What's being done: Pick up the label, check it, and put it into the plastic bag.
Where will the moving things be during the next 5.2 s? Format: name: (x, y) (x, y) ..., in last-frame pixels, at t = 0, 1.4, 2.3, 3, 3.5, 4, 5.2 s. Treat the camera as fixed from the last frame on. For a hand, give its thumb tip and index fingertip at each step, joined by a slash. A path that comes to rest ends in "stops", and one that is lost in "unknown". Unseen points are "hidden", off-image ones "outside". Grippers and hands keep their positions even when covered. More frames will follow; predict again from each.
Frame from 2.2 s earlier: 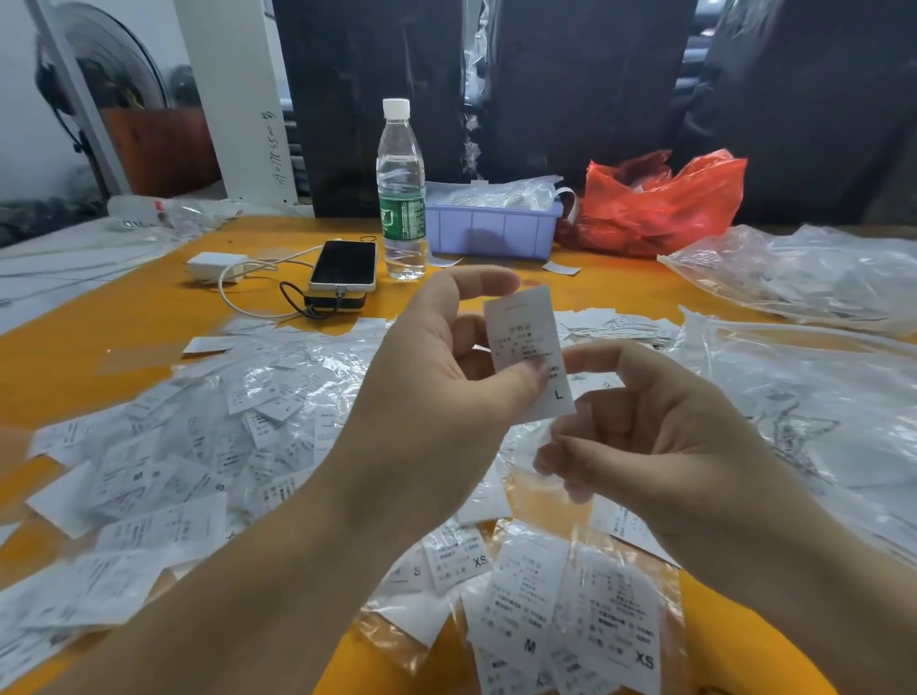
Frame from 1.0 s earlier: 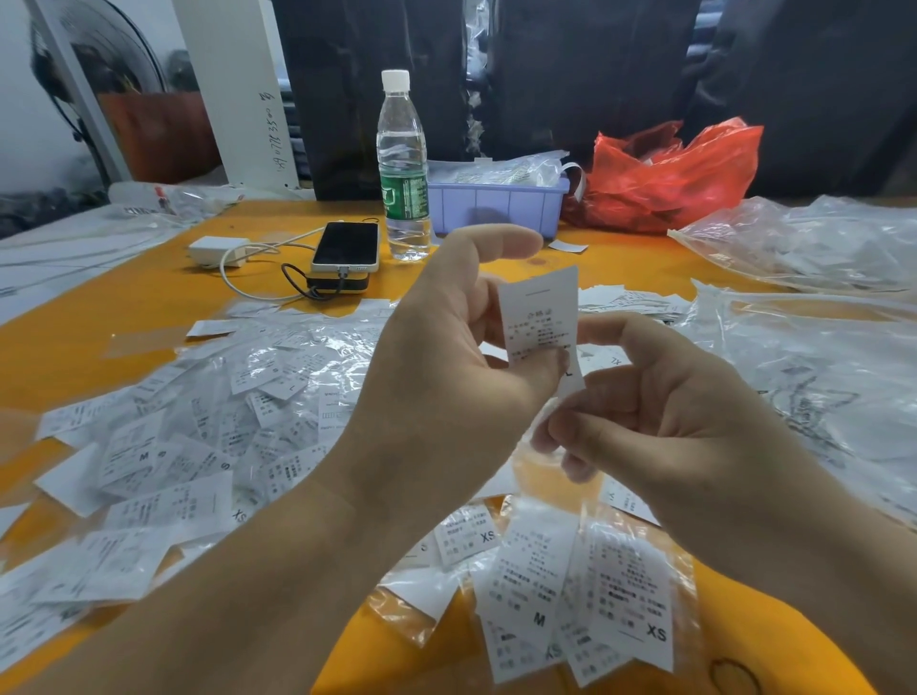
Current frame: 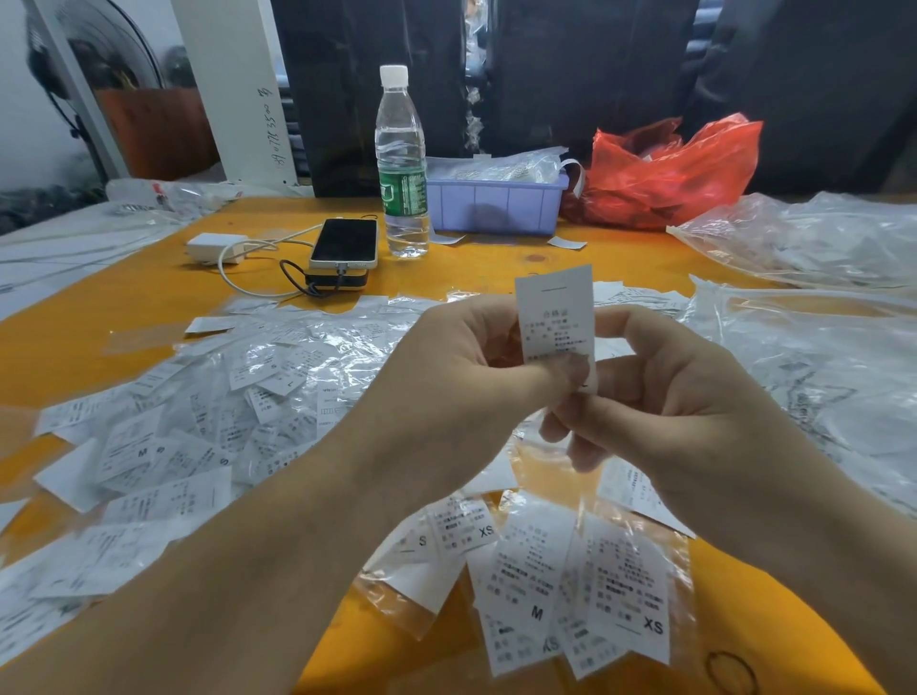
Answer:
white label marked L: (557, 327) (572, 326) (580, 325) (561, 349) (560, 351) (526, 390) (519, 403)
small clear plastic bag: hidden hidden hidden (503, 687) (503, 687) (503, 687) (482, 595)
bagged label marked M: (529, 565) (529, 565) (529, 565) (529, 565) (529, 565) (534, 570) (565, 542)
left hand: (578, 365)/(596, 348) (580, 377)/(605, 369) (566, 396)/(552, 417) unknown
right hand: (558, 403)/(534, 337) (562, 376)/(559, 375) (584, 356)/(581, 362) (575, 375)/(569, 384) (577, 375)/(568, 383) (551, 413)/(548, 431) (547, 418)/(552, 440)

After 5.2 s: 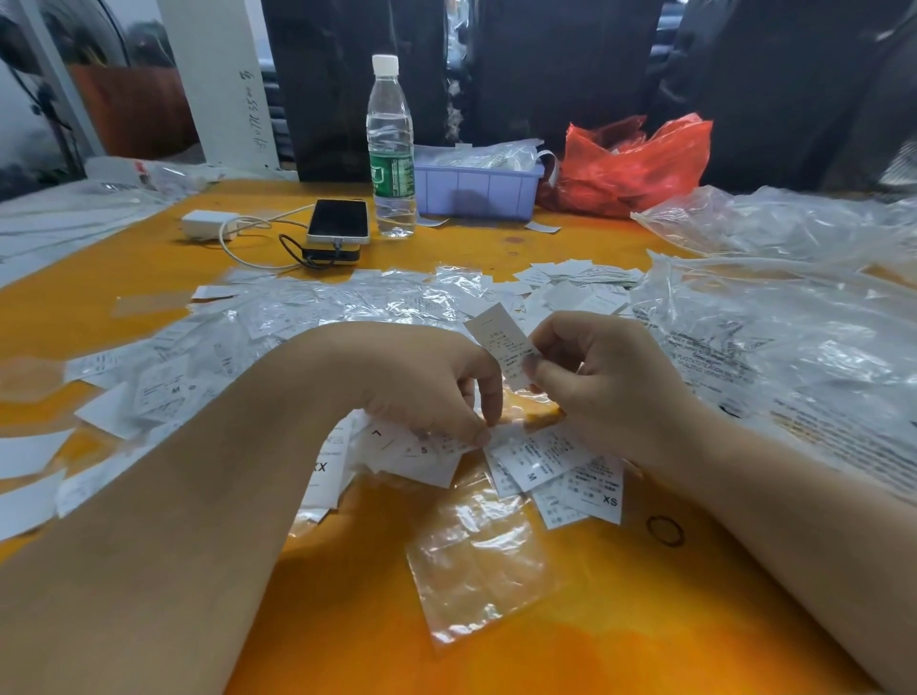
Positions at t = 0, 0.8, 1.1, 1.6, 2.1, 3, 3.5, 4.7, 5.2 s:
white label marked L: (504, 345) (500, 350) (501, 347) (505, 346) (519, 319) (527, 313) (536, 318) (553, 333) (571, 224)
small clear plastic bag: (473, 509) (484, 479) (484, 478) (486, 417) (468, 318) (513, 333) (511, 331) (520, 326) (516, 307)
empty clear plastic pouch: (480, 576) (480, 576) (478, 573) (469, 554) stops
bagged label marked M: (542, 453) (574, 439) stops
left hand: (498, 435)/(501, 416) (495, 449)/(497, 442) (486, 514)/(483, 456) (499, 401)/(493, 398) (454, 310)/(457, 307) (543, 322)/(516, 321) (532, 285)/(539, 304) (549, 289)/(545, 305) (520, 273)/(519, 293)
right hand: (527, 358)/(532, 374) (524, 362)/(529, 379) (527, 356)/(530, 373) (528, 364)/(531, 381) (537, 334)/(534, 334) (525, 314)/(521, 330) (536, 320)/(532, 336) (533, 317)/(554, 345) (571, 265)/(577, 243)

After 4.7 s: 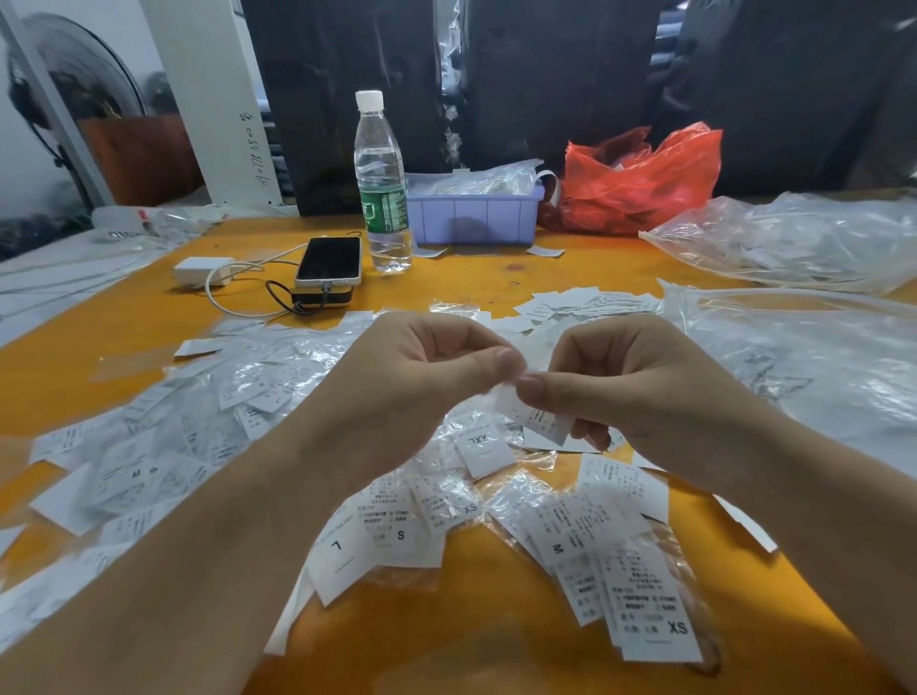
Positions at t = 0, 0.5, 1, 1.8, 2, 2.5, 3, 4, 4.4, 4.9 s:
white label marked L: (545, 404) (559, 274) (540, 299) (554, 333) (555, 332) (542, 327) (520, 348) (494, 339) (503, 330) (503, 339)
small clear plastic bag: (510, 387) (504, 367) (510, 374) (500, 375) (502, 370) (506, 364) (500, 365) (489, 345) (498, 336) (500, 342)
left hand: (536, 354)/(535, 368) (501, 337)/(504, 355) (510, 340)/(513, 354) (506, 336)/(514, 367) (507, 330)/(518, 357) (510, 335)/(522, 355) (522, 336)/(515, 360) (500, 338)/(498, 334) (488, 331)/(497, 325) (489, 339)/(481, 311)
right hand: (517, 391)/(549, 413) (563, 320)/(567, 298) (531, 349)/(554, 253) (542, 361)/(518, 345) (545, 352)/(522, 349) (563, 310)/(535, 329) (555, 322)/(564, 338) (536, 354)/(549, 367) (545, 342)/(561, 357) (546, 351)/(565, 367)

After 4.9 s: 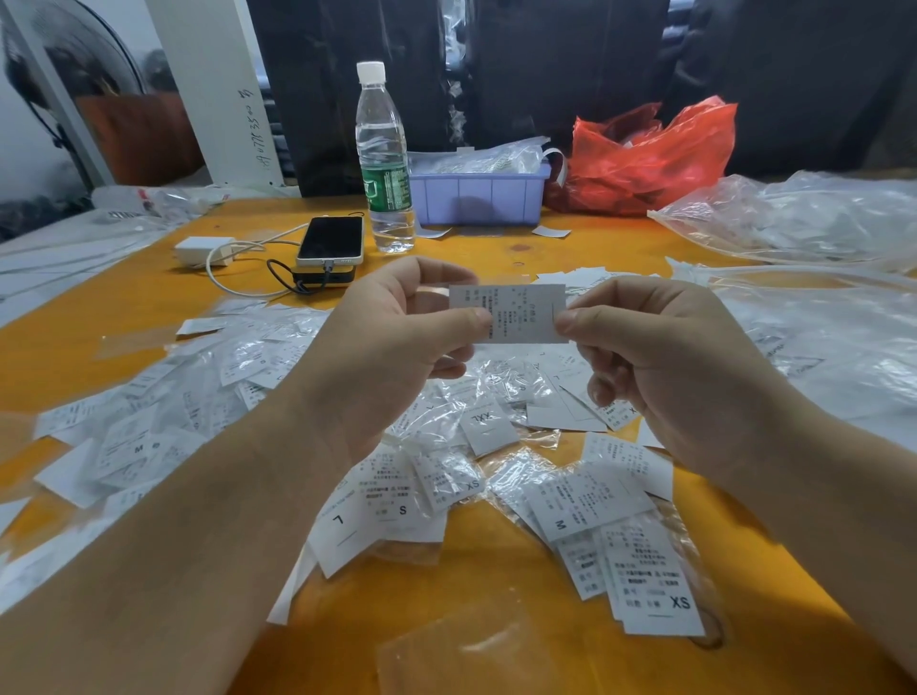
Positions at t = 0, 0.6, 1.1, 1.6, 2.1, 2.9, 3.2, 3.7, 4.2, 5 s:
white label marked L: (507, 314) (497, 321) (485, 320) (485, 323) (486, 322) (454, 350) (425, 366) hidden hidden hidden
small clear plastic bag: (504, 317) (502, 322) (495, 322) (491, 323) (493, 321) (458, 351) (431, 368) hidden hidden hidden
bagged label marked M: (589, 499) (589, 499) (589, 499) (589, 499) (589, 499) (589, 499) (589, 499) (589, 499) (589, 499) (631, 468)
left hand: (493, 314)/(485, 286) (514, 326)/(496, 290) (507, 320)/(487, 284) (514, 326)/(497, 284) (512, 323)/(492, 284) (471, 349)/(463, 315) (419, 356)/(422, 315) (424, 356)/(425, 316) (551, 424)/(541, 401) (578, 418)/(604, 411)
right hand: (552, 327)/(571, 341) (551, 328)/(558, 342) (551, 323)/(553, 339) (539, 334)/(533, 341) (552, 328)/(542, 334) (550, 352)/(535, 341) (518, 386)/(507, 373) (536, 379)/(527, 373) (556, 365)/(539, 339) (749, 401)/(711, 368)

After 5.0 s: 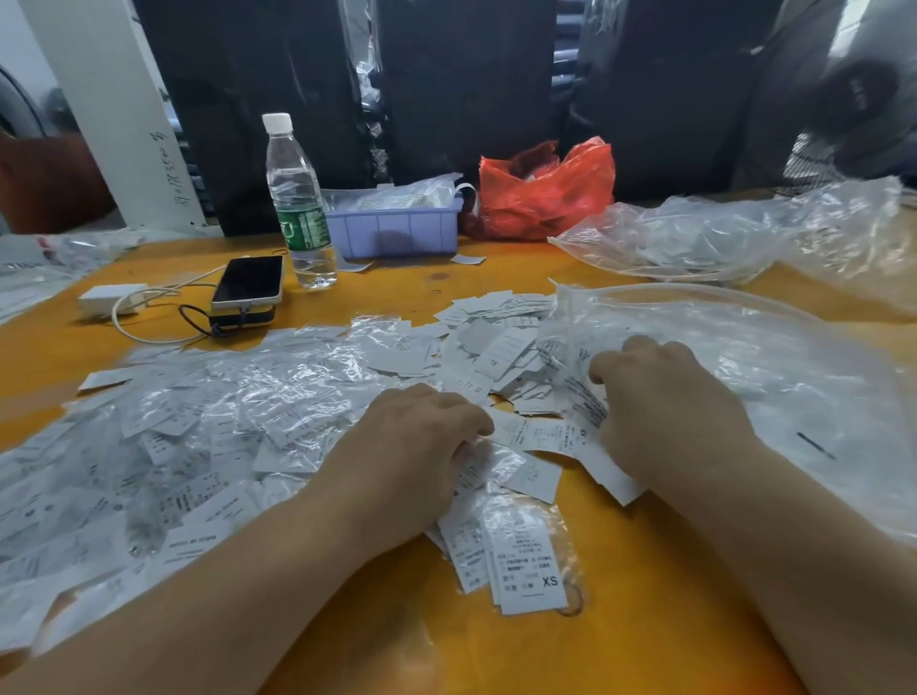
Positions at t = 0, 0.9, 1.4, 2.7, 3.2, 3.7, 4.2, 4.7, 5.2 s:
small white label marked XS: hidden hidden hidden (477, 367) (398, 314) (451, 314) (462, 298) (456, 311) (436, 321)
small clear plastic bag: hidden hidden hidden (524, 389) (398, 378) (430, 355) (438, 339) (410, 320) (398, 314)
left hand: (472, 431)/(498, 422) (520, 416)/(512, 417) (513, 421)/(506, 418) (470, 344)/(479, 349) (391, 304)/(386, 301) (421, 303)/(422, 320) (424, 325)/(427, 327) (403, 297)/(405, 321) (392, 298)/(393, 302)
right hand: (615, 400)/(588, 374) (623, 408)/(601, 375) (616, 403)/(598, 362) (521, 361)/(513, 329) (417, 393)/(396, 321) (440, 348)/(437, 329) (455, 332)/(452, 326) (449, 346)/(443, 334) (438, 345)/(425, 352)

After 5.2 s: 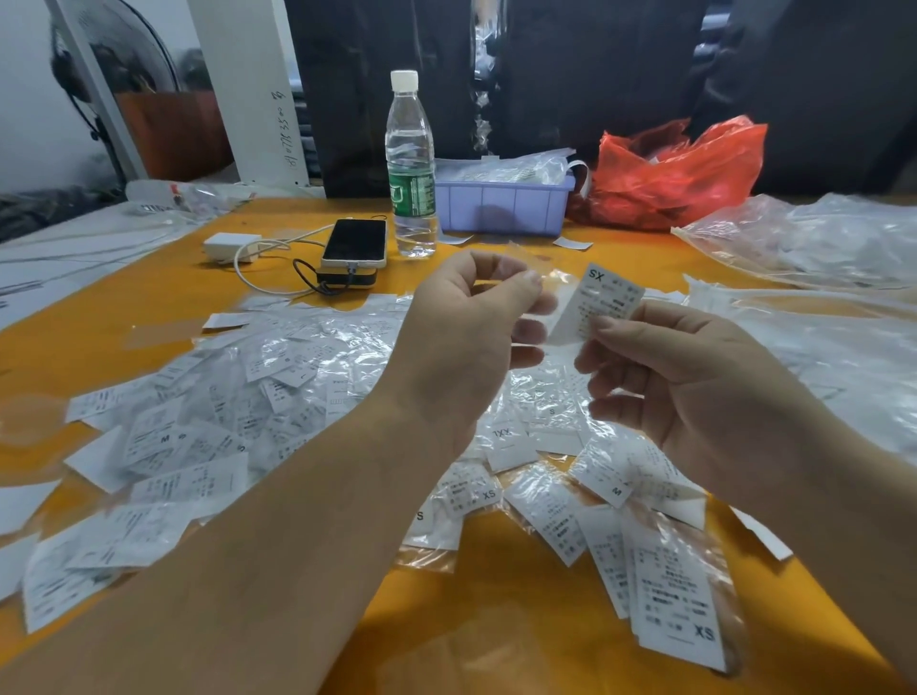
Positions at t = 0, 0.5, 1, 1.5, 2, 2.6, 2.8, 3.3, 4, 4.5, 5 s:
small white label marked XS: (595, 307) (598, 311) (635, 308) (631, 299) (621, 306) (624, 302) (616, 310) (605, 325) (603, 330) (575, 325) (553, 322)
small clear plastic bag: (542, 294) (570, 330) (542, 301) (556, 308) (558, 312) (554, 312) (553, 313) (548, 311) (553, 323) stops
left hand: (537, 275)/(539, 279) (590, 331)/(576, 316) (547, 287)/(544, 314) (561, 286)/(554, 319) (561, 293)/(558, 324) (559, 290)/(557, 323) (558, 290)/(560, 325) (561, 288)/(566, 308) (579, 329)/(580, 323) (579, 324)/(570, 286) (582, 325)/(569, 284)
right hand: (594, 335)/(574, 340) (589, 329)/(592, 342) (620, 316)/(624, 308) (619, 304)/(613, 301) (608, 312)/(601, 307) (614, 310)/(603, 305) (606, 317)/(599, 319) (593, 341)/(592, 344) (588, 346)/(580, 329) (599, 319)/(623, 277) (605, 314)/(604, 316)

